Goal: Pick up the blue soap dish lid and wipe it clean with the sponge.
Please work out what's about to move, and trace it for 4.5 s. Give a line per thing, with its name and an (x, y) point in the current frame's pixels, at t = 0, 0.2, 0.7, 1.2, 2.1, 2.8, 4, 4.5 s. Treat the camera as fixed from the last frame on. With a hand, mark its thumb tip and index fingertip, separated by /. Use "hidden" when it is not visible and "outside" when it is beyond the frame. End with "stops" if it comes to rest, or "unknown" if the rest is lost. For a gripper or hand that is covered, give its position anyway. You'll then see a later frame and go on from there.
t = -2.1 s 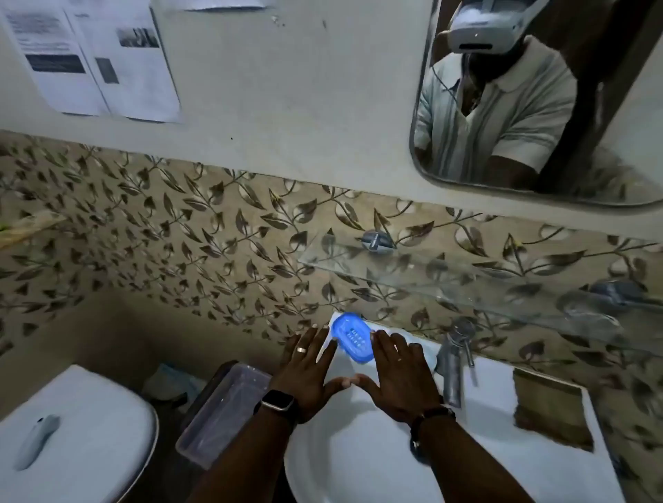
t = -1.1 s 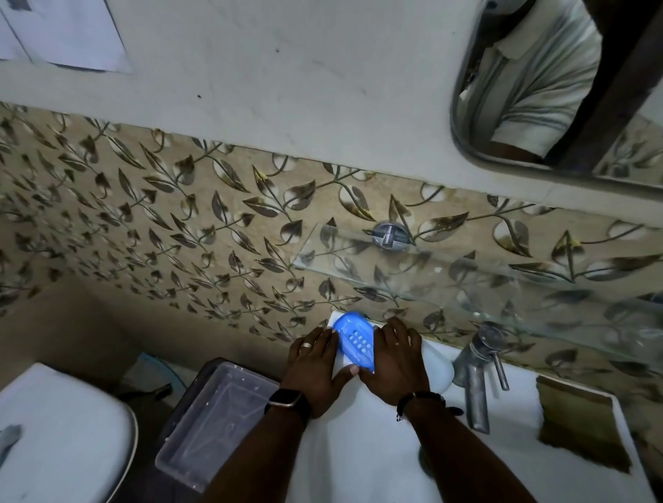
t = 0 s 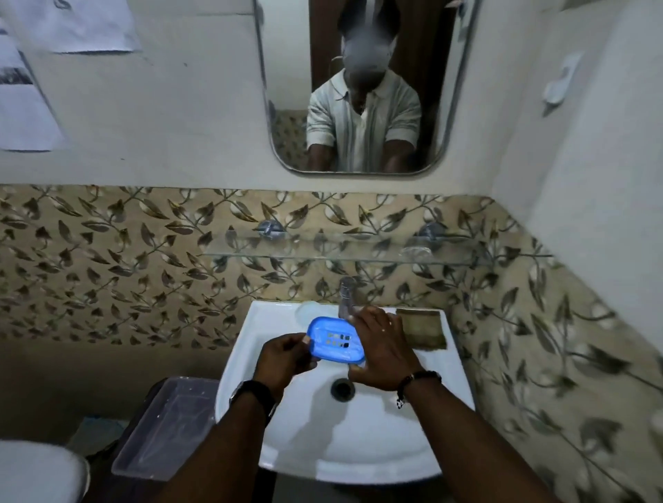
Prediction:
blue slotted soap dish lid: (336, 340) (345, 340) (342, 349) (339, 348) hidden (319, 321) (326, 303) (326, 300)
olive-brown sponge pad: (422, 329) (422, 329) (422, 329) (417, 327) (333, 311) (327, 302) (319, 305) (349, 299)
left hand: (310, 340)/(314, 342) (318, 342)/(323, 346) (315, 349)/(319, 349) (313, 349)/(318, 348) (320, 335)/(329, 328) (308, 320)/(316, 316) (301, 310)/(309, 308) (298, 303)/(303, 302)
right hand: (353, 373)/(350, 322) (374, 364)/(376, 319) (413, 357)/(412, 339) (423, 340)/(414, 337) (338, 332)/(330, 323) (332, 322)/(326, 312) (320, 311)/(304, 302) (358, 312)/(353, 306)

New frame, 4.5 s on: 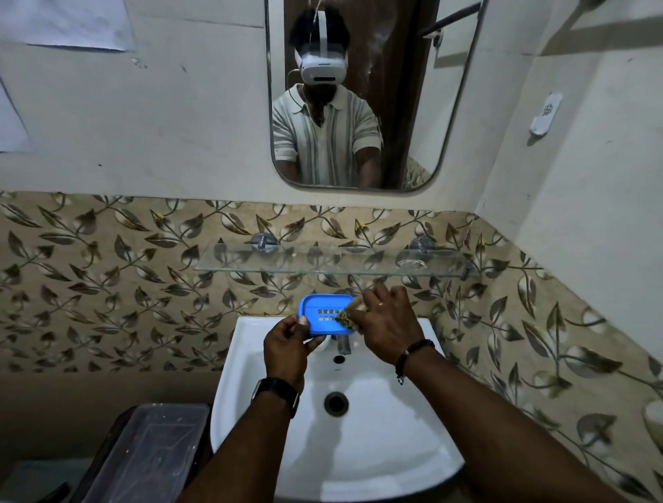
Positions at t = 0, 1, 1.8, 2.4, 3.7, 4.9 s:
blue slotted soap dish lid: (328, 314) (342, 311) (325, 311) (333, 317) (347, 317) (352, 318)
olive-brown sponge pad: (353, 312) (320, 330) (349, 308) (339, 328) (371, 296) (372, 299)
left hand: (303, 319)/(308, 317) (317, 331)/(322, 326) (300, 318)/(304, 316) (312, 317)/(305, 309) (328, 315)/(332, 316) (332, 308)/(331, 302)
right hand: (366, 325)/(360, 320) (330, 333)/(323, 328) (361, 315)/(359, 311) (357, 337)/(343, 322) (385, 310)/(375, 281) (381, 310)/(368, 292)

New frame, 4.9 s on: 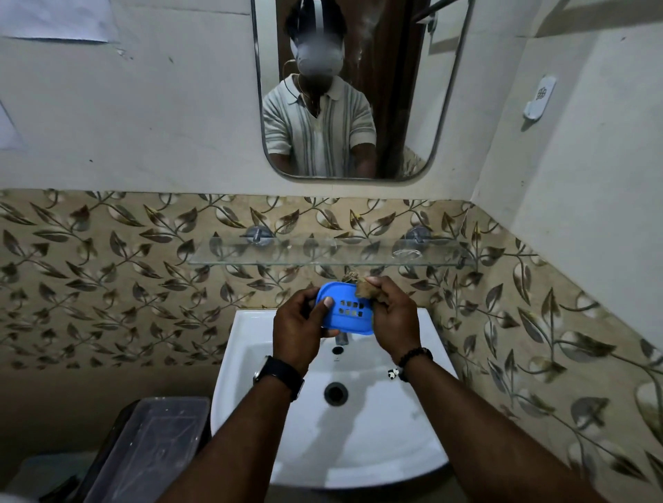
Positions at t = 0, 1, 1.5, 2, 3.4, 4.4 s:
blue slotted soap dish lid: (347, 308) (357, 302) (344, 308) (356, 303) (362, 317) (333, 317)
olive-brown sponge pad: (367, 288) (341, 297) (362, 295) (362, 294) (389, 331) (387, 339)
left hand: (327, 299)/(325, 293) (329, 309)/(337, 308) (322, 303)/(330, 307) (341, 298)/(350, 303) (339, 330)/(345, 312) (311, 328)/(302, 311)
right hand: (376, 300)/(363, 282) (345, 317)/(330, 302) (378, 313)/(372, 297) (369, 310)/(364, 295) (383, 301)/(381, 300) (393, 323)/(392, 329)

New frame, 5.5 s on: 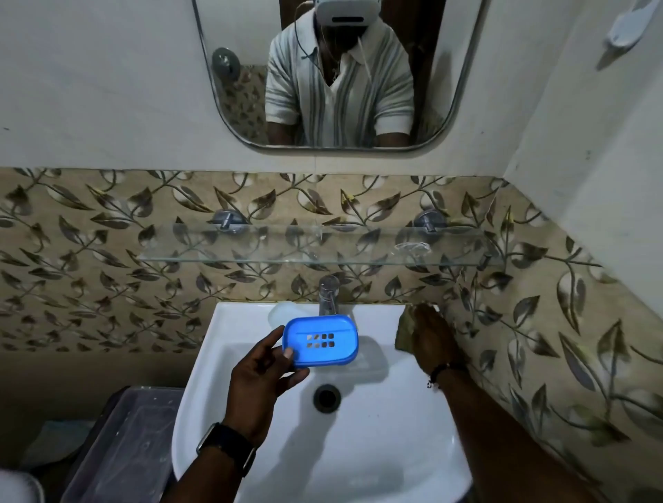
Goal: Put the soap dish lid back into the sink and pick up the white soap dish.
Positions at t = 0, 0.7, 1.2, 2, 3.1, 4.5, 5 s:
blue slotted soap dish lid: (320, 341) (328, 345) (357, 331) (245, 324) (241, 316) stops
white soap dish: (290, 316) (290, 316) (290, 316) (290, 316) (290, 316) (290, 316) (269, 344)
left hand: (290, 354)/(287, 330) (299, 356)/(295, 333) (328, 345)/(322, 322) (212, 346)/(205, 332) (221, 322)/(210, 317) (263, 333)/(276, 328) (251, 369)/(261, 363)
right hand: (421, 330)/(422, 307) (421, 342)/(405, 318) (402, 332)/(384, 330) (286, 311)/(288, 332) (265, 311)/(265, 309) (292, 341)/(289, 346) (294, 390)/(285, 397)

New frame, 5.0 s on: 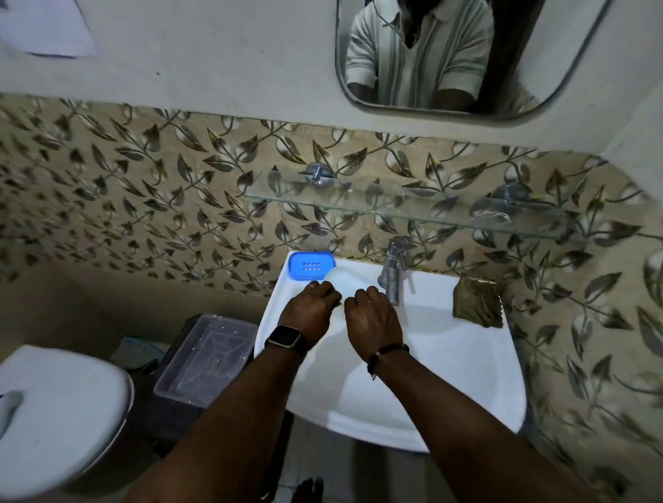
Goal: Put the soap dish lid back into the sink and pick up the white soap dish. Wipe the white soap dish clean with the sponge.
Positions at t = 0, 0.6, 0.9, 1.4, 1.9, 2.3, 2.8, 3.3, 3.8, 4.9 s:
olive-brown sponge pad: (478, 302) (478, 302) (478, 302) (478, 302) (478, 302) (478, 302) (478, 302) (478, 302) (476, 299) (376, 270)
white soap dish: (347, 283) (361, 299) (366, 308) (375, 298) (367, 282) (371, 271) (387, 274) (391, 283) (386, 281) (394, 270)
left hand: (328, 302)/(335, 300) (346, 300)/(349, 293) (360, 288)/(353, 272) (376, 274)/(371, 258) (349, 257)/(350, 262) (340, 267)/(341, 264) (356, 273)/(354, 268) (359, 284)/(359, 277) (355, 282)/(356, 277) (361, 287)/(359, 268)
right hand: (365, 324)/(358, 328) (372, 311)/(369, 316) (373, 306)/(374, 307) (380, 302)/(379, 302) (380, 306)/(378, 309) (388, 294)/(401, 273) (434, 290)/(445, 274) (469, 303)/(471, 282) (476, 312)/(472, 303) (358, 308)/(371, 282)

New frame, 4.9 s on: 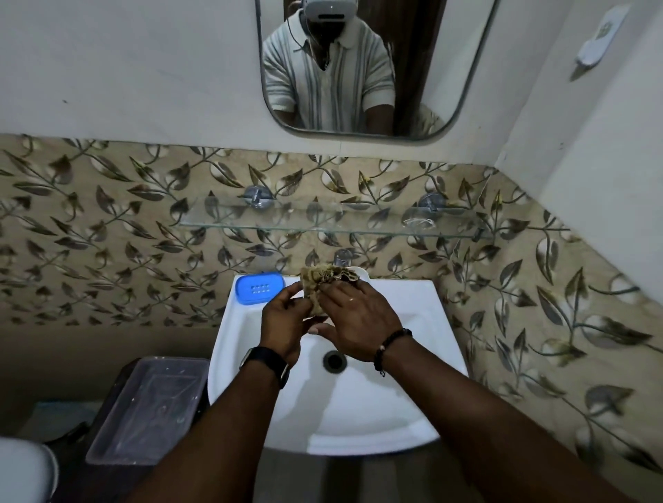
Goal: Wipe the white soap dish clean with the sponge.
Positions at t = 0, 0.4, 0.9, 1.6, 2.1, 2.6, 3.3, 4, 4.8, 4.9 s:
olive-brown sponge pad: (325, 284) (342, 285) (326, 284) (326, 304) (349, 277) (365, 268) (361, 272) (347, 279) (376, 260) (381, 266)
white soap dish: (342, 282) (330, 295) (330, 290) (330, 301) (329, 293) (333, 288) (342, 296) (333, 285) (339, 280) (343, 281)
left hand: (313, 303)/(308, 285) (310, 303)/(307, 286) (307, 296)/(311, 278) (310, 296)/(317, 279) (316, 288)/(312, 306) (304, 284)/(315, 290) (318, 277)/(322, 277) (319, 278)/(330, 281) (310, 272)/(321, 277) (314, 269)/(319, 282)
right hand: (312, 324)/(322, 297) (339, 311)/(342, 300) (321, 324)/(315, 291) (333, 314)/(320, 298) (350, 281)/(345, 268) (365, 276)/(362, 262) (351, 278)/(349, 265) (343, 298)/(339, 267) (371, 270)/(366, 255) (378, 265)/(367, 260)

